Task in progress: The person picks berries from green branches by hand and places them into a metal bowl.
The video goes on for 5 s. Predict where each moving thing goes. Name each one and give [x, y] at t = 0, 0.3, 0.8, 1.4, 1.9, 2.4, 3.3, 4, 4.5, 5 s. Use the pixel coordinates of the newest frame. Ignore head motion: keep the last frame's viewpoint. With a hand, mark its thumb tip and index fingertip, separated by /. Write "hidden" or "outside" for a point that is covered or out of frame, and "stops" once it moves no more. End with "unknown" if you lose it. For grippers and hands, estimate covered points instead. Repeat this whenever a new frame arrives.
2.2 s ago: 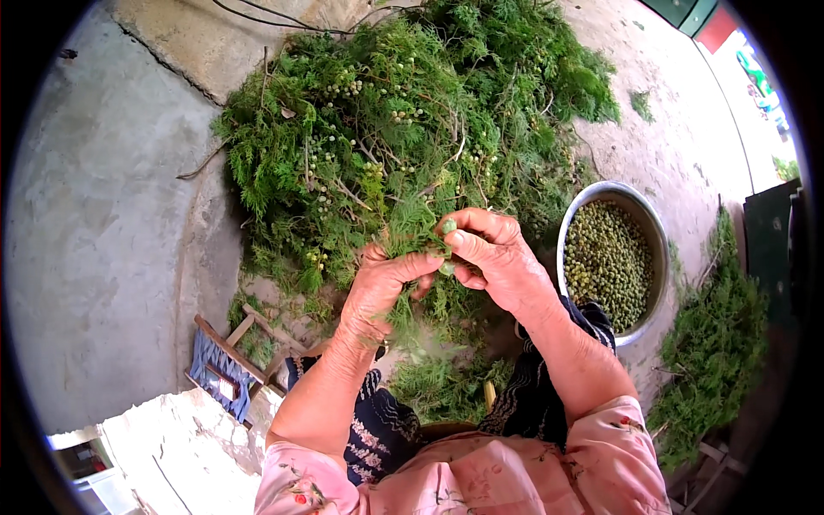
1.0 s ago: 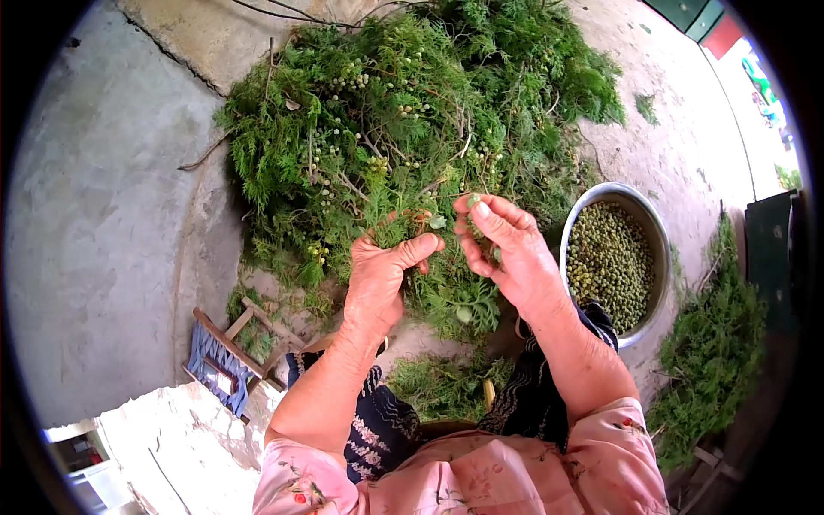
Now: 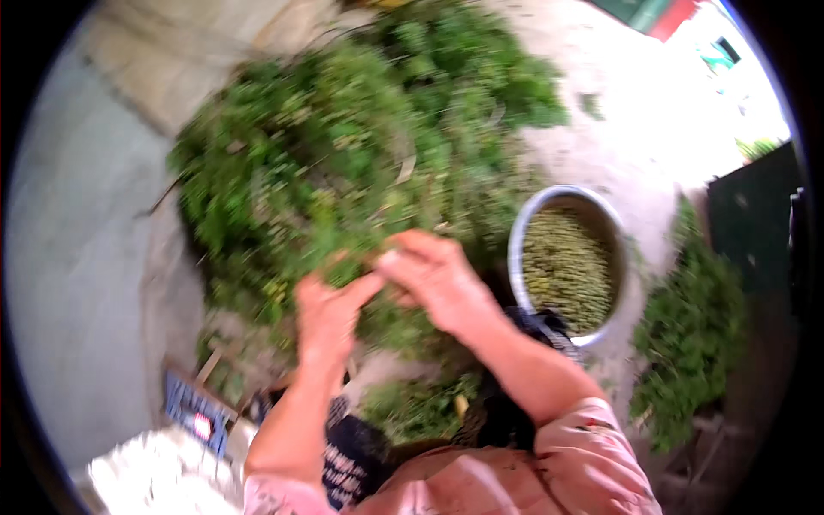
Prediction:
green cypress sprig: [342, 257] [337, 267] [363, 267] [361, 255] [342, 267] [342, 259] [389, 253] [375, 299] [375, 306] [396, 300]
handful of green berries: hidden hidden hidden [416, 270] [404, 256] [406, 258] [456, 271] [517, 246] hidden hidden
left hand: [375, 274]/[360, 254] [358, 279]/[332, 263] [403, 295]/[382, 267] [394, 263]/[391, 263] [382, 287]/[375, 256] [374, 267]/[371, 261] [429, 265]/[423, 251] [384, 247]/[386, 268] [357, 234]/[361, 248] [369, 245]/[377, 265]
right hand: [387, 257]/[386, 259] [374, 266]/[384, 265] [422, 226]/[411, 238] [424, 235]/[412, 235] [427, 217]/[393, 224] [432, 220]/[398, 225] [472, 240]/[443, 245] [514, 226]/[510, 218] [536, 229]/[525, 221] [416, 311]/[414, 294]

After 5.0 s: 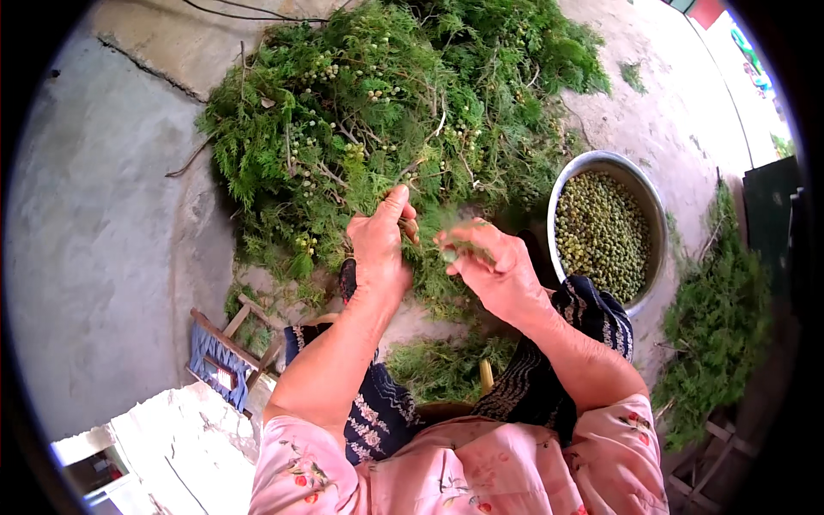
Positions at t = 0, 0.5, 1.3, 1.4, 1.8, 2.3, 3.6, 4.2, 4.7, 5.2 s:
green cypress sprig: [431, 245] [438, 237] [447, 218] [447, 218] [425, 204] [445, 223] hidden hidden hidden hidden
left hand: [406, 187]/[414, 208] [427, 197]/[429, 209] [472, 235]/[472, 222] [475, 239]/[473, 225] [444, 211]/[444, 209] [475, 228]/[475, 213] [294, 219]/[306, 207] [313, 215]/[325, 204] [326, 215]/[336, 201] [336, 213]/[344, 208]
right hand: [451, 257]/[450, 239] [453, 253]/[455, 226] [484, 226]/[475, 215] [485, 228]/[475, 218] [595, 193]/[592, 172] [447, 265]/[460, 229] [463, 272]/[497, 267] [472, 272]/[485, 254] [453, 262]/[452, 245] [448, 244]/[450, 236]

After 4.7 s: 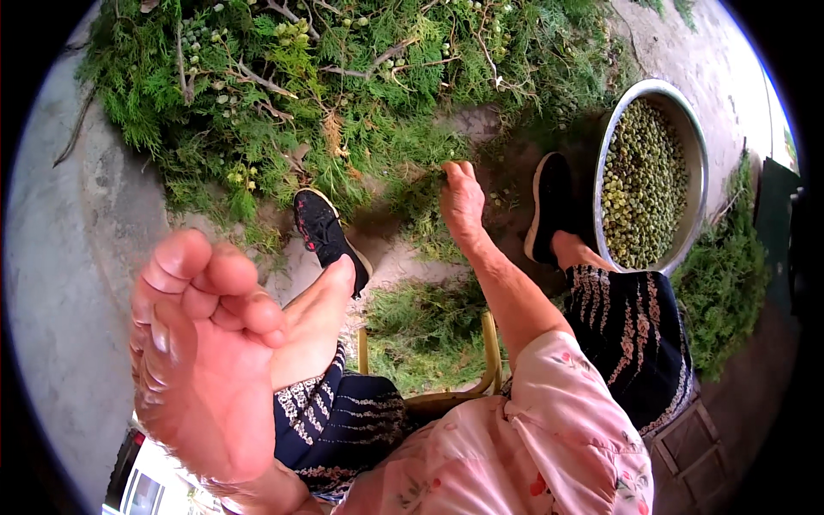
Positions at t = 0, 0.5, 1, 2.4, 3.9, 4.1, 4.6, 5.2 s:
left hand: [160, 320]/[196, 212] [174, 321]/[213, 239] [188, 314]/[225, 225] [173, 314]/[216, 229] [89, 273]/[116, 208] [93, 283]/[120, 210] [107, 290]/[138, 208] [121, 299]/[146, 227]
right hand: [449, 187]/[448, 163] [441, 160]/[444, 150] [470, 161]/[504, 122] [427, 217]/[417, 204] [464, 262]/[460, 248] [441, 277]/[438, 271] [447, 268]/[439, 235] [419, 257]/[410, 249]

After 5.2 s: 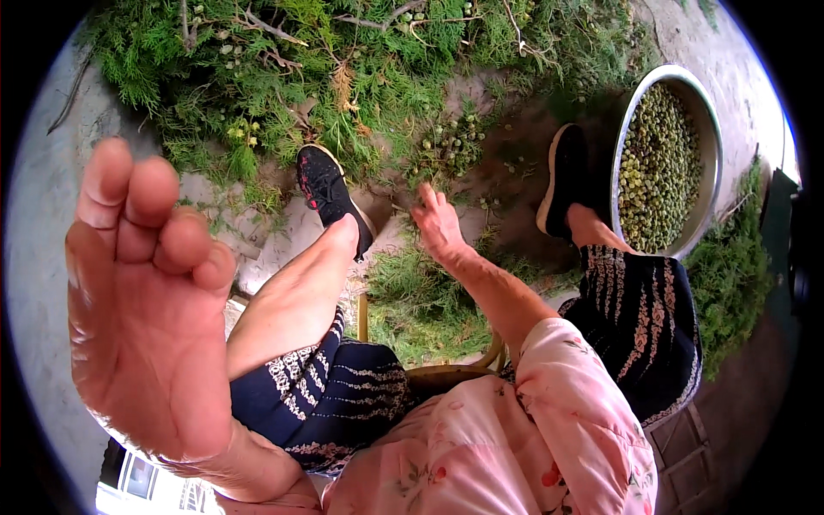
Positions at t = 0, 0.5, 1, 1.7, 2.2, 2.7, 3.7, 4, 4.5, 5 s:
bunch of cypress leaf scraps: [425, 206] [461, 196] [497, 264] [517, 372] [551, 346] [631, 311] hidden hidden hidden hidden
few green berries: hidden hidden hidden [459, 385] [373, 343] [375, 342] [150, 212] [147, 235] [144, 268] [196, 293]
left hand: [88, 243]/[126, 154] [98, 225]/[150, 131] [458, 286]/[470, 259] [439, 390]/[468, 374] [354, 353]/[379, 329] [356, 344]/[373, 312] [121, 221]/[147, 160] [113, 280]/[117, 253] [114, 263]/[125, 245] [208, 255]/[219, 223]
right hand: [426, 222]/[418, 213] [447, 193]/[448, 181] [477, 240]/[474, 208] [505, 373]/[488, 336] [562, 325]/[534, 320] [647, 305]/[655, 271] [442, 235]/[429, 224] [430, 311]/[416, 290] [439, 292]/[442, 290] [424, 251]/[430, 246]

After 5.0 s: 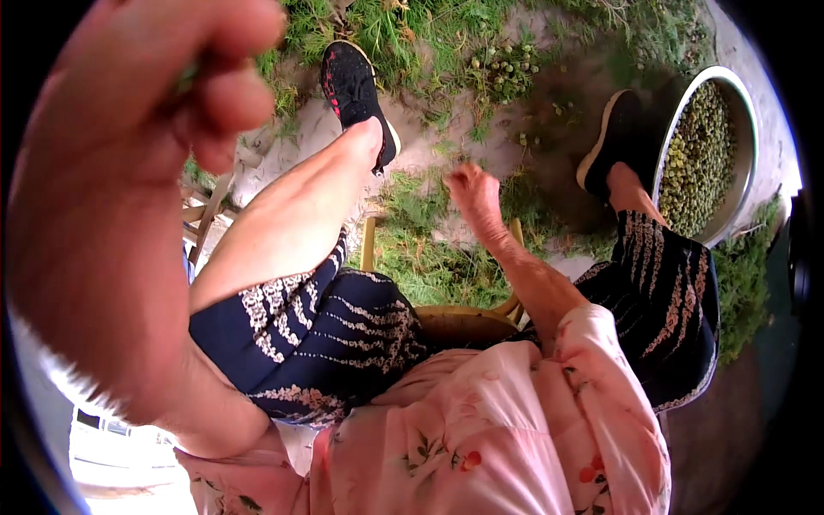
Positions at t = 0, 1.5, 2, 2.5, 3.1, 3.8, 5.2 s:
few green berries: [188, 80] [133, 6] [289, 19] [302, 13] [324, 5] outside outside
small cypress twig: hidden hidden [414, 40] [447, 155] hidden hidden hidden
right hand: [453, 176]/[460, 173] [444, 133]/[442, 127] [411, 53]/[424, 9] [470, 134]/outside [471, 205]/[471, 205] [466, 223]/[464, 217] [521, 107]/[526, 100]

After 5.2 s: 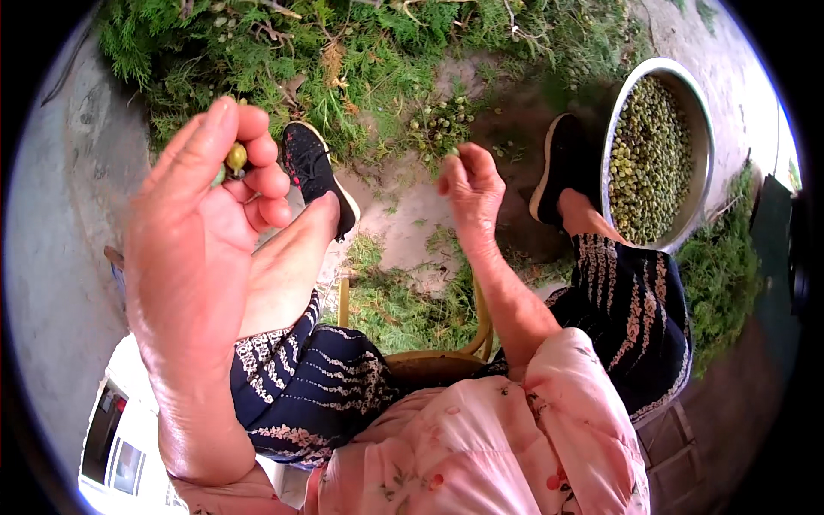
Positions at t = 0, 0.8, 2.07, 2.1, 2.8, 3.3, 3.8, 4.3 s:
few green berries: [236, 160] [243, 178] hidden hidden [254, 175] [260, 188] [255, 179] [257, 180]
left hand: [218, 110]/[252, 123] [217, 98]/[252, 146] [224, 93]/[272, 111] [220, 94]/[270, 113] [220, 96]/[256, 150] [225, 98]/[266, 159] [213, 103]/[257, 159] [222, 100]/[261, 161]
right hand: [448, 162]/[452, 153] [475, 187]/[478, 180] [288, 225]/[254, 169] [288, 233]/[253, 174] [502, 154]/[506, 149] [493, 138]/[497, 130] [504, 126]/[506, 120] [511, 117]/[513, 110]

